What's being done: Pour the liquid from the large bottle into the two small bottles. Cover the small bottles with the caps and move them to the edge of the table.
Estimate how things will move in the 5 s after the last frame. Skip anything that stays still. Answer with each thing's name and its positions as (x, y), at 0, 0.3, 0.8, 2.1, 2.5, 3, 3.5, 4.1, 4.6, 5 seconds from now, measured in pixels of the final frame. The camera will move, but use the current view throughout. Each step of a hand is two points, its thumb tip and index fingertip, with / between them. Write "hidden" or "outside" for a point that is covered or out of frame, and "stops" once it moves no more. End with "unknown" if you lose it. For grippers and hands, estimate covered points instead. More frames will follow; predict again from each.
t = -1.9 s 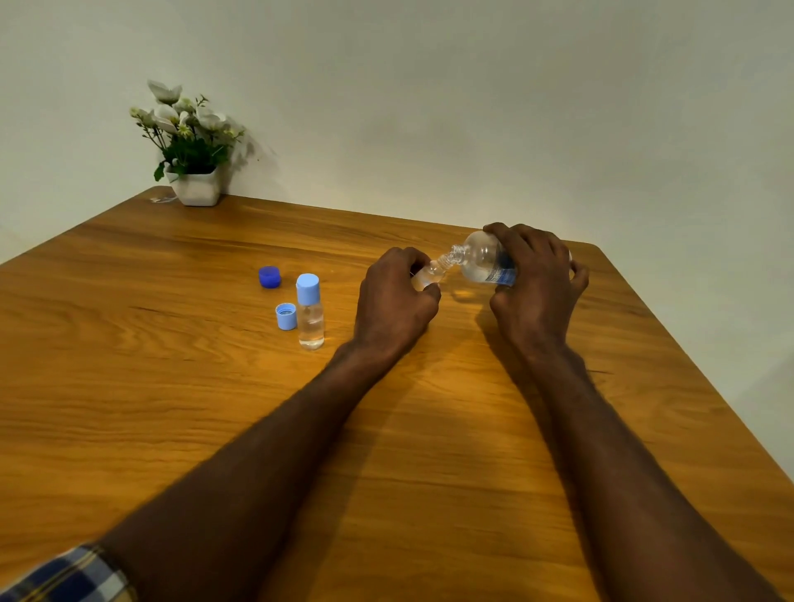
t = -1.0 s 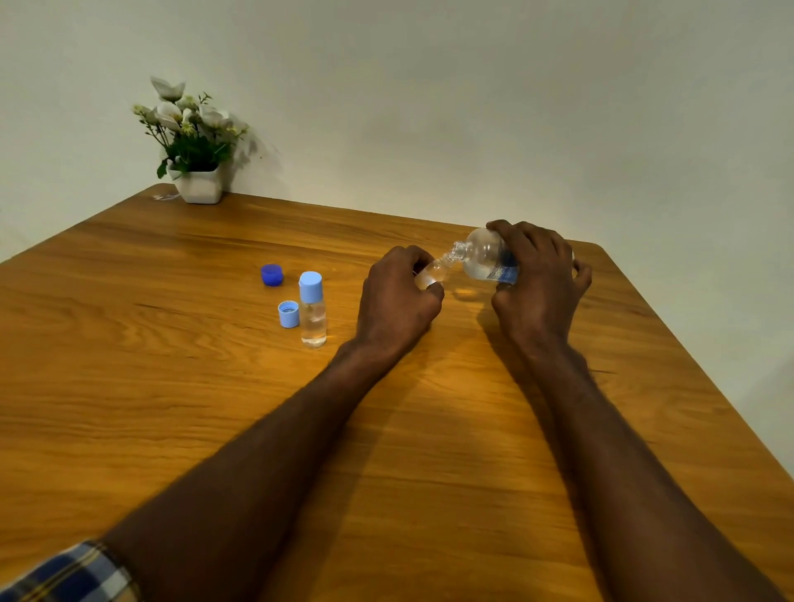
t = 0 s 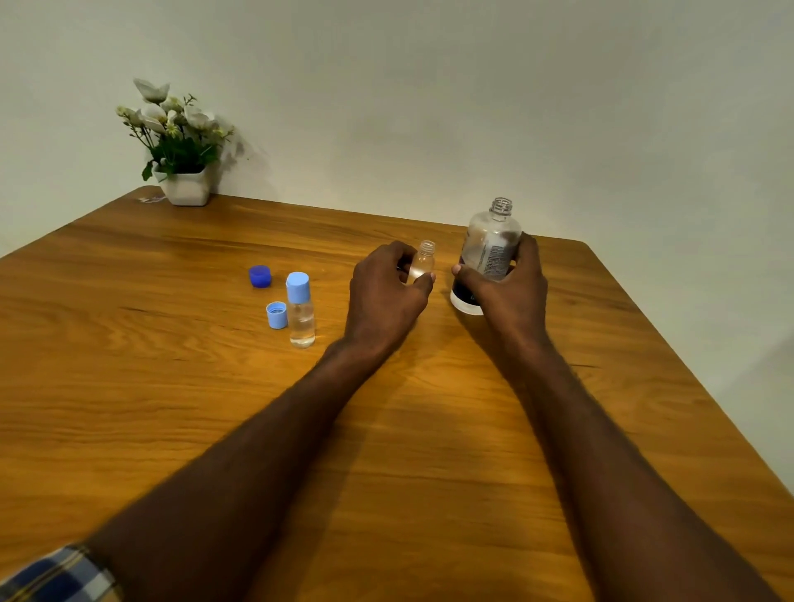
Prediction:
small clear bottle: (422, 266) (428, 270) (357, 266) (184, 320) (357, 294) (441, 281) (427, 288) stops
light blue cap: (277, 315) (277, 315) hidden (249, 318) (426, 251) (466, 231) (439, 257) stops
left hand: (433, 271)/(421, 256) (438, 276)/(428, 261) (371, 279)/(355, 252) (196, 325)/(178, 301) (370, 309)/(355, 283) (449, 288)/(445, 275) (436, 293)/(430, 279) stops
right hand: (456, 265)/(505, 226) (530, 254)/(577, 216) (455, 254)/(445, 241) (234, 320)/(235, 295) (419, 255)/(427, 233) (477, 231)/(471, 216) (444, 261)/(444, 240) (432, 267)/(440, 246) stops

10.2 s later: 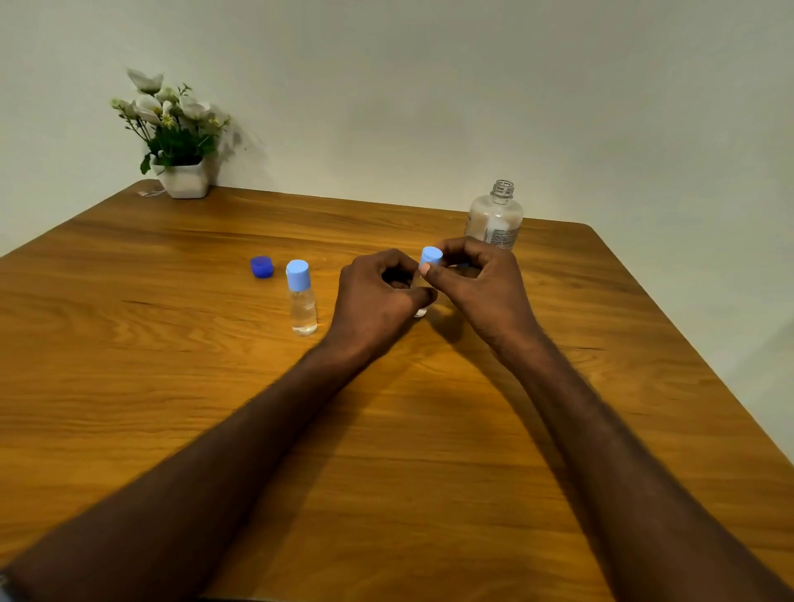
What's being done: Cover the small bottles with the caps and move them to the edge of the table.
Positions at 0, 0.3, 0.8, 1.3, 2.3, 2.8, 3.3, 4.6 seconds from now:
left hand: (430, 289)/(425, 276) (431, 289)/(424, 276) (434, 289)/(427, 276) (435, 294)/(428, 280) (432, 300)/(434, 286) (416, 293)/(428, 289) (415, 296)/(423, 275) (270, 261)/(272, 232)
right hand: (425, 265)/(436, 246) (427, 267)/(436, 250) (423, 263)/(437, 238) (422, 264)/(445, 248) (424, 268)/(430, 252) (423, 259)/(428, 246) (413, 264)/(429, 243) (465, 256)/(504, 223)

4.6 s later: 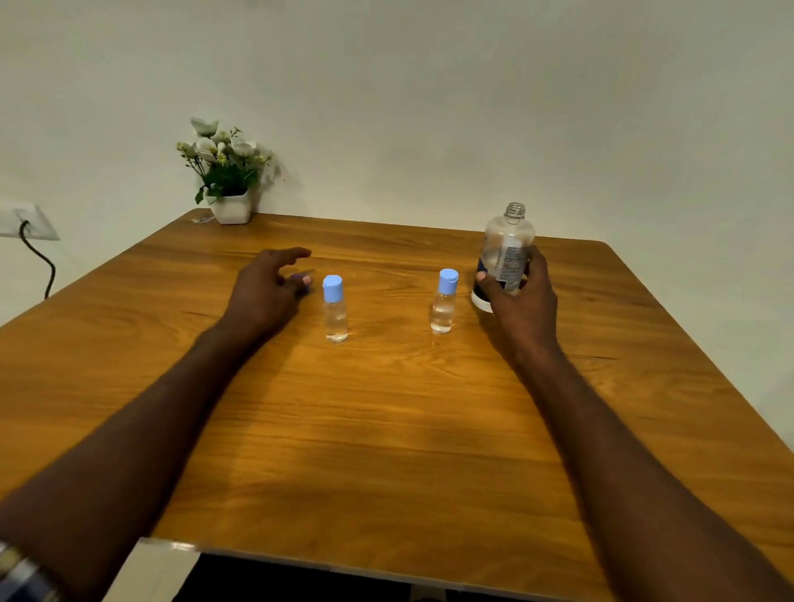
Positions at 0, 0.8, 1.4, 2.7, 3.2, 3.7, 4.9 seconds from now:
large clear bottle with blue label: (502, 258) (508, 263) (507, 263) (508, 261) (507, 264) (507, 262) (303, 181)
dark blue cap: hidden (463, 176) (515, 191) (521, 205) (522, 209) (521, 207) (298, 122)
left hand: (308, 277)/(310, 252) (468, 180)/(469, 169) (514, 198)/(512, 187) (509, 216)/(527, 185) (511, 215)/(525, 197) (512, 220)/(524, 180) (276, 255)/(262, 246)
right hand: (482, 272)/(518, 241) (485, 270)/(525, 241) (485, 267)/(529, 243) (483, 266)/(529, 239) (485, 264)/(528, 242) (485, 264)/(528, 242) (280, 189)/(312, 166)

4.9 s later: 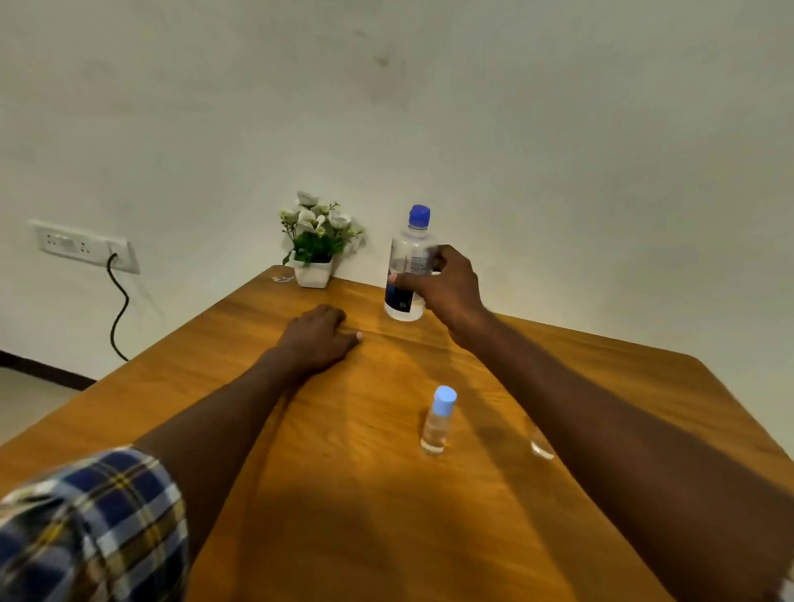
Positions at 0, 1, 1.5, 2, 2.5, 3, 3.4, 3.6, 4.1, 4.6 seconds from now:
large clear bottle with blue label: (411, 269) (368, 259) stops
small clear bottle with light blue cap: (438, 421) (438, 421) (438, 421) (438, 421) (447, 427) outside outside (773, 399) (701, 346) (693, 339)
dark blue cap: (419, 216) (373, 220) stops
left hand: (362, 332)/(345, 318) (361, 325)/(347, 309) (358, 325)/(343, 320) (388, 392)/(395, 380) (408, 424)/(407, 407) (681, 473)/(704, 445) (701, 435)/(675, 402) (681, 406)/(652, 390) (664, 382)/(651, 376) (665, 382)/(649, 377)
right hand: (390, 277)/(420, 254) (368, 270)/(382, 248) (395, 263)/(403, 248) (497, 367)/(495, 335) (434, 431)/(449, 406) outside outside (758, 404)/(760, 397) (696, 351)/(703, 346) (694, 349)/(693, 348)

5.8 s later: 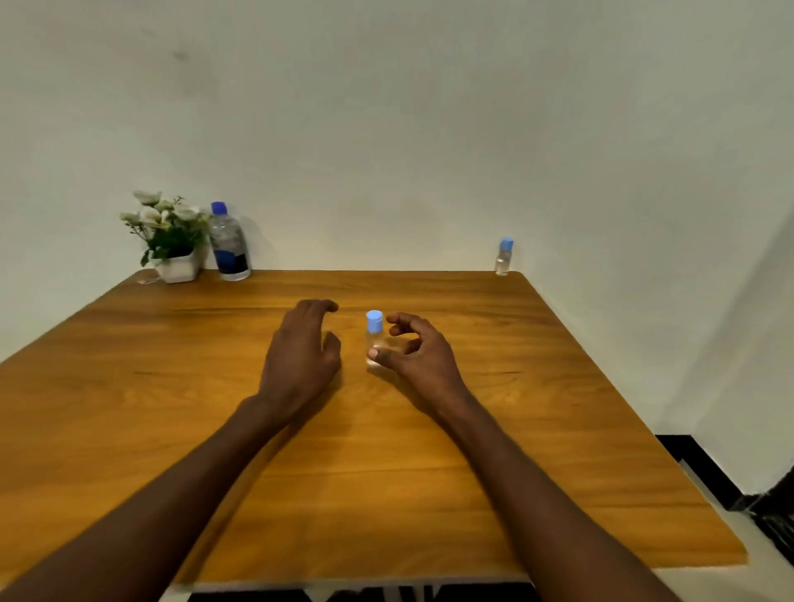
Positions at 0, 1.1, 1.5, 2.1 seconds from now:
small clear bottle: (375, 344) (485, 264) (492, 259) (491, 257)
light blue cap: (375, 321) (488, 252) (495, 246) (494, 245)
left hand: (332, 336)/(333, 308) (436, 288)/(431, 278) stops
right hand: (368, 349)/(390, 313) (482, 270)/(494, 268) (489, 267)/(505, 270) (491, 271)/(505, 270)

